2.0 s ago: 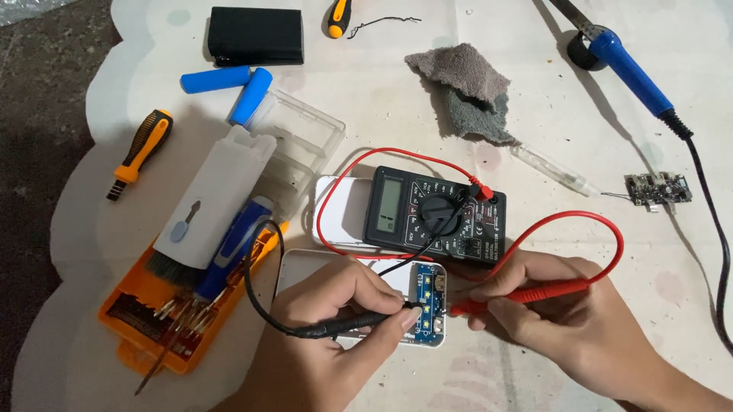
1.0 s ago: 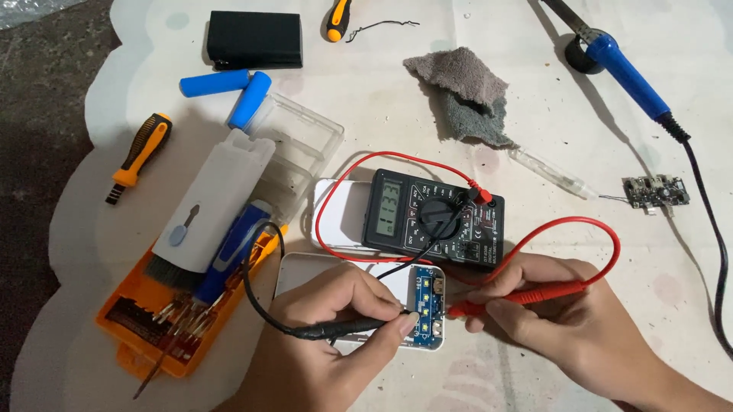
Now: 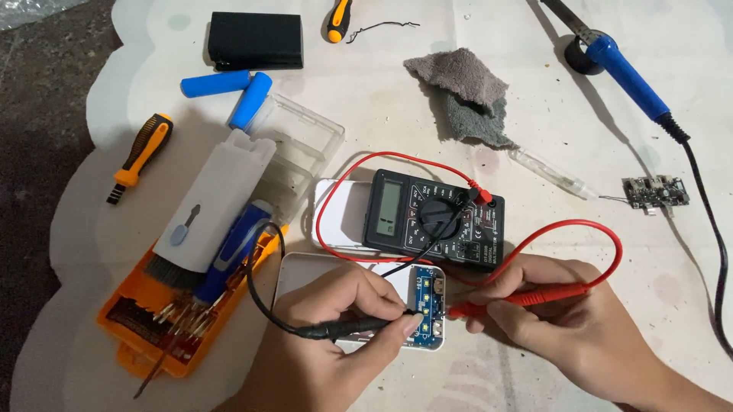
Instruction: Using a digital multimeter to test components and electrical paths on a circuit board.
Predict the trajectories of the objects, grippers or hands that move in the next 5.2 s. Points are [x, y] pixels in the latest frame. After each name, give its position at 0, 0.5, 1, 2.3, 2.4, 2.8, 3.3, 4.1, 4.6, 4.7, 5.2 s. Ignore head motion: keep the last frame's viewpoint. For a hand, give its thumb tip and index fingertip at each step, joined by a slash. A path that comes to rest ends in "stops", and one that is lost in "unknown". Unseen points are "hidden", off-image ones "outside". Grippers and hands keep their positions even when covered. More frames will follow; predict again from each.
red multimeter probe: [520, 299] [521, 298] [519, 296] [514, 305] [517, 304] [520, 307] [518, 322] [512, 317] stops
right hand: [490, 305]/[492, 320] [491, 302]/[497, 321] [487, 298]/[492, 317] [466, 325]/[471, 323] [470, 322]/[475, 324] [473, 326]/[477, 326] [473, 347]/[480, 340] [469, 339]/[473, 333] [469, 342]/[477, 336] [471, 338]/[477, 335] [473, 337]/[476, 333]

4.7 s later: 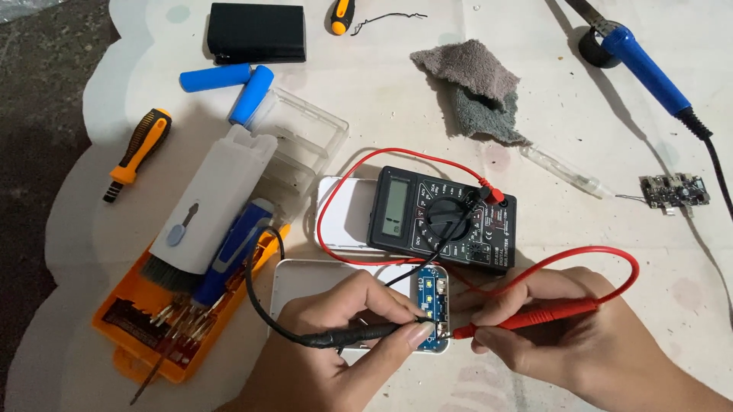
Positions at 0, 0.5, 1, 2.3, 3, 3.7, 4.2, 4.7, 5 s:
red multimeter probe: [523, 319] [522, 319] [524, 302] [518, 305] [518, 306] [520, 305] [524, 301] [532, 284] [531, 283]
black multimeter probe: [368, 332] [368, 332] [359, 330] [377, 363] [381, 365] [378, 366] [378, 364] [367, 339] [368, 335]
left hand: [424, 324]/[408, 332] [422, 325]/[407, 333] [413, 321]/[401, 327] [424, 341]/[408, 354] [424, 343]/[403, 359] [422, 337]/[400, 359] [429, 341]/[410, 352] [419, 319]/[412, 314] [417, 322]/[412, 314]
right hand: [479, 341]/[486, 337] [482, 340]/[485, 335] [482, 319]/[478, 316] [471, 330]/[468, 316] [472, 330]/[464, 314] [474, 328]/[465, 317] [478, 319]/[479, 313] [483, 290]/[484, 288] [482, 285]/[484, 289]

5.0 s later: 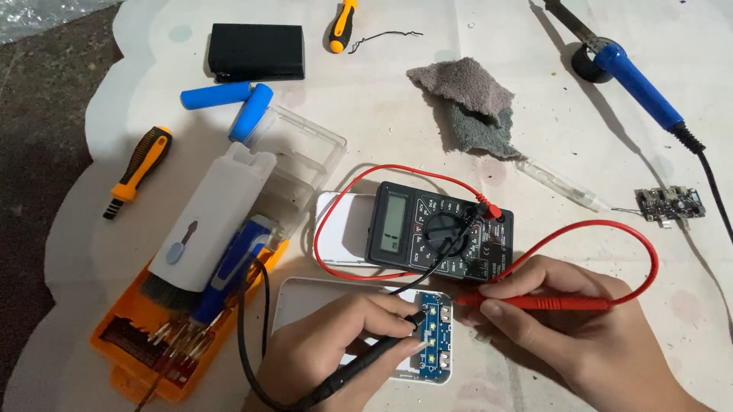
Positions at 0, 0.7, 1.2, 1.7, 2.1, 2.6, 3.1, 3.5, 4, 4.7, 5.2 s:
red multimeter probe: [530, 302] [528, 306] [528, 308] [528, 309] [530, 315] [526, 338] [525, 330] [525, 323] stops
black multimeter probe: [366, 357] [367, 359] [372, 356] [372, 359] [368, 354] [367, 373] [372, 372] [372, 368] [370, 365] [366, 363] [365, 361]
left hand: [416, 344]/[411, 335] [416, 341]/[417, 335] [414, 343]/[421, 334] [414, 338]/[416, 332] [415, 336]/[407, 329] [418, 356]/[406, 367] [417, 353]/[404, 369] [411, 349]/[405, 362] [416, 347]/[409, 352] [411, 344]/[413, 343] [412, 344]/[407, 346]
right hand: [481, 304]/[484, 307] [483, 314]/[487, 322] [483, 316]/[481, 317] [483, 318]/[481, 319] [486, 326]/[483, 322] [473, 360]/[486, 362] [475, 343]/[493, 356] [478, 333]/[487, 345] [479, 331]/[485, 338] [477, 333]/[472, 333] [479, 334]/[479, 338]

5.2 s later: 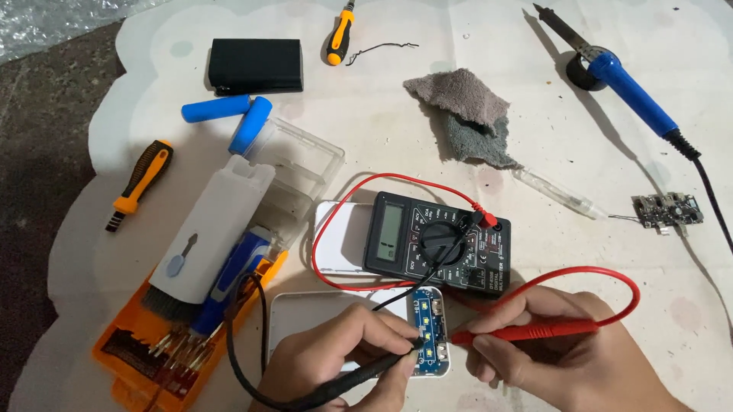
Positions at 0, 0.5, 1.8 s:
left hand: [413, 355]/[407, 357] [411, 353]/[401, 361] [411, 365]/[395, 365]

